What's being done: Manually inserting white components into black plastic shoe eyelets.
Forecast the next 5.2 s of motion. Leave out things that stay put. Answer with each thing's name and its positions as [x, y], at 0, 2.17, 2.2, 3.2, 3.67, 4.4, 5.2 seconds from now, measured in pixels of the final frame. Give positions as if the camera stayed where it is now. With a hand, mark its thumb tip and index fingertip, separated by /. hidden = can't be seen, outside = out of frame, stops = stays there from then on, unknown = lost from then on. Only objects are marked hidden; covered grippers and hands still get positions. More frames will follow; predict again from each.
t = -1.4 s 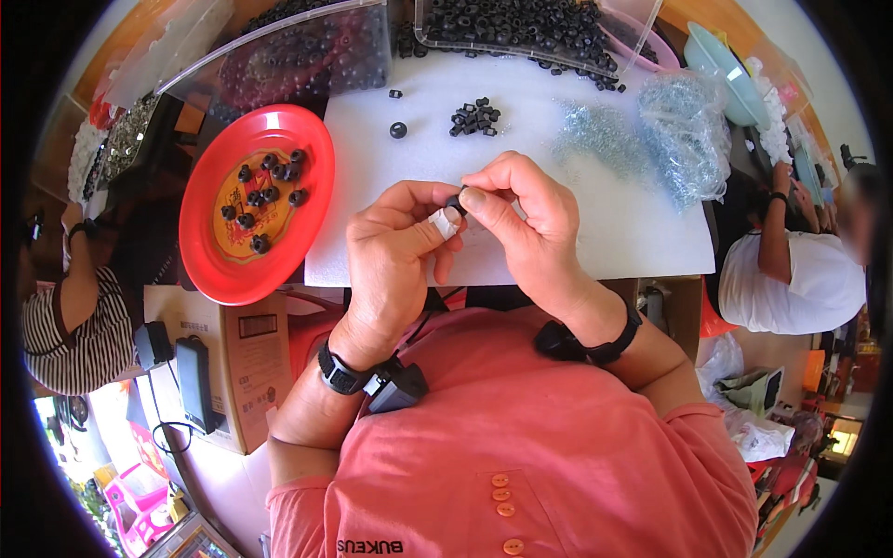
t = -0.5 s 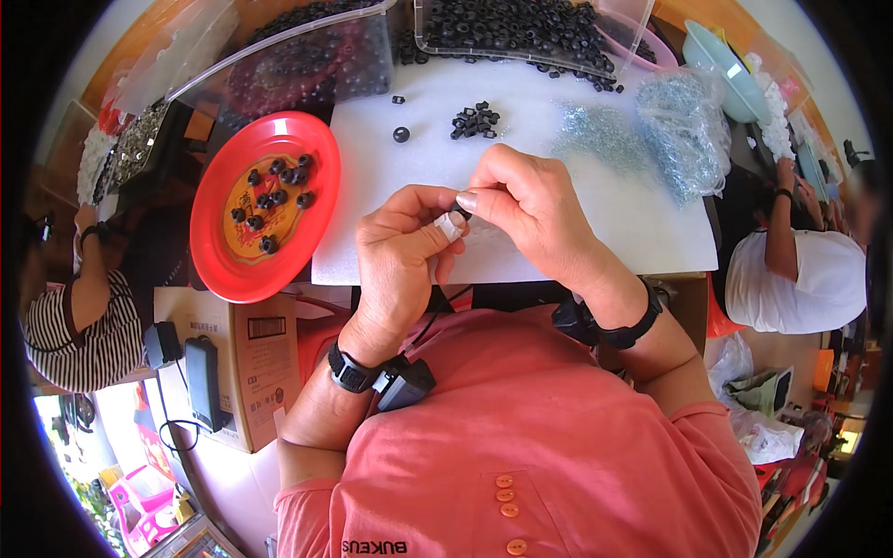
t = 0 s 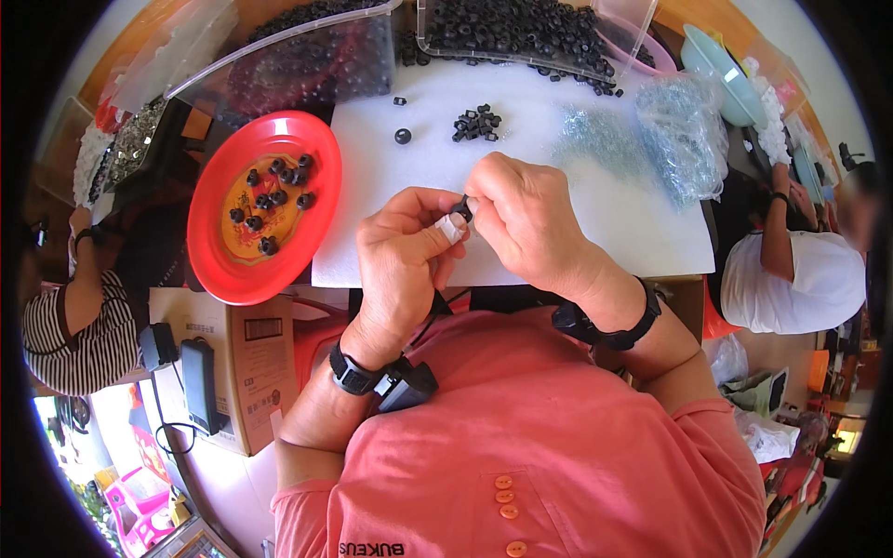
black plastic eyelet: [402, 135] [402, 135] [402, 135] [394, 140] [468, 175] [484, 191] [465, 194]
left hand: [455, 213]/[457, 205] [477, 136]/[482, 131] [474, 134]/[480, 129] [396, 153]/[391, 142] [464, 168]/[466, 160] [472, 189]/[482, 181] [461, 199]/[466, 185]
right hand: [473, 206]/[482, 195] [561, 173]/[571, 167] [563, 172]/[573, 168] [528, 182]/[539, 176] [519, 190]/[528, 183] [499, 171]/[509, 175] [511, 115]/[504, 109]

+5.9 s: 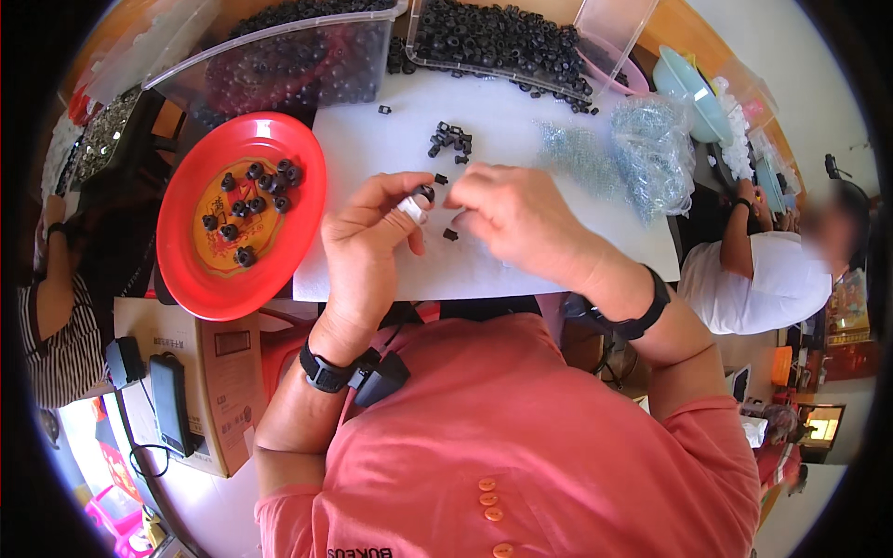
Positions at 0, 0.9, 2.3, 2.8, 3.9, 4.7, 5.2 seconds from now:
black plastic eyelet: [424, 194] [419, 196] [427, 201] [427, 205] [432, 213] [446, 230] [440, 257]
small black plastic insert: [449, 234] hidden [435, 190] [431, 196] [434, 210] [442, 223] hidden
left hand: [425, 203]/[430, 182] [411, 203]/[417, 179] [423, 206]/[428, 194] [420, 206]/[424, 198] [424, 211]/[429, 204] [442, 225]/[448, 236] [433, 246]/[436, 263]
right hand: [470, 212]/[466, 209] [454, 256]/[455, 246] [444, 198]/[451, 192] [446, 204]/[452, 196] [447, 220]/[460, 213] [441, 237]/[466, 222] [427, 265]/[447, 247]

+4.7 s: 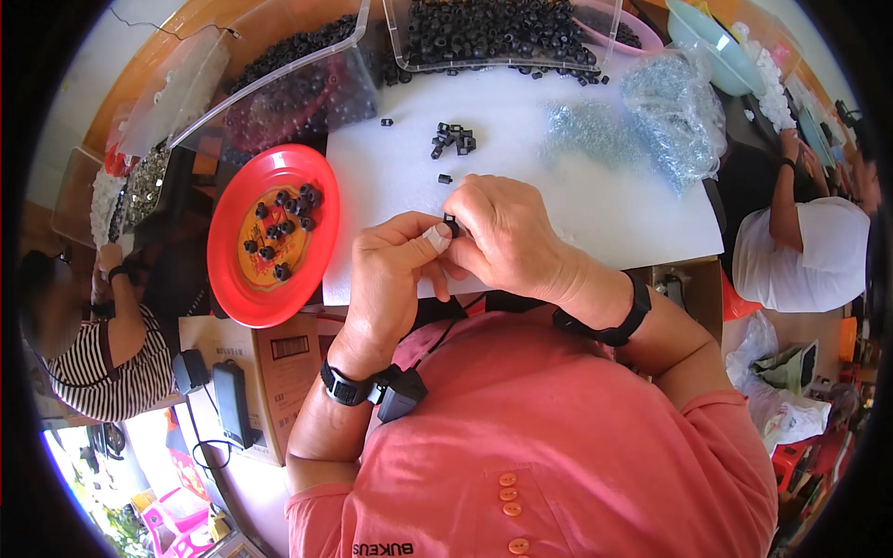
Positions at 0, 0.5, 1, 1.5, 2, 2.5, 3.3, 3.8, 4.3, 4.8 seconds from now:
clear plastic bin of black parts: [500, 28] [500, 28] [500, 28] outside outside outside outside outside outside outside
black plastic eyelet: [449, 227] [444, 254] [293, 223] hidden hidden hidden hidden hidden hidden hidden
left hand: [446, 223]/[458, 232] [438, 244]/[447, 259] [292, 229]/[285, 214] [369, 98]/[360, 78] [358, 81]/[353, 60] [433, 89]/[395, 67] [439, 79]/[423, 43] [431, 85]/[422, 66] [446, 91]/[431, 58] [461, 107]/[448, 74]
right hand: [451, 234]/[468, 217] [438, 263]/[450, 244] [526, 222]/[523, 182] [604, 28]/[614, 18] [584, 31]/[599, 35] [579, 10]/[593, 20] outside outside outside outside

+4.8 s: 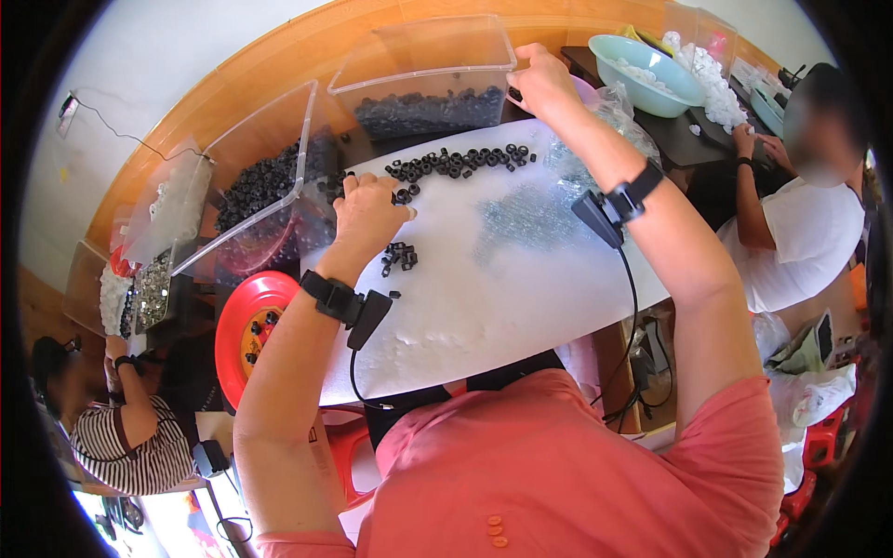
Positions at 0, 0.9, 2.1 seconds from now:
bunch of black eyelets: [474, 159] [439, 175] [424, 246]
left hand: [407, 217]/[392, 185] [428, 293]/[398, 238] [419, 285]/[396, 236]
right hand: [510, 72]/[507, 65] [471, 175]/[470, 175] [411, 137]/[411, 139]

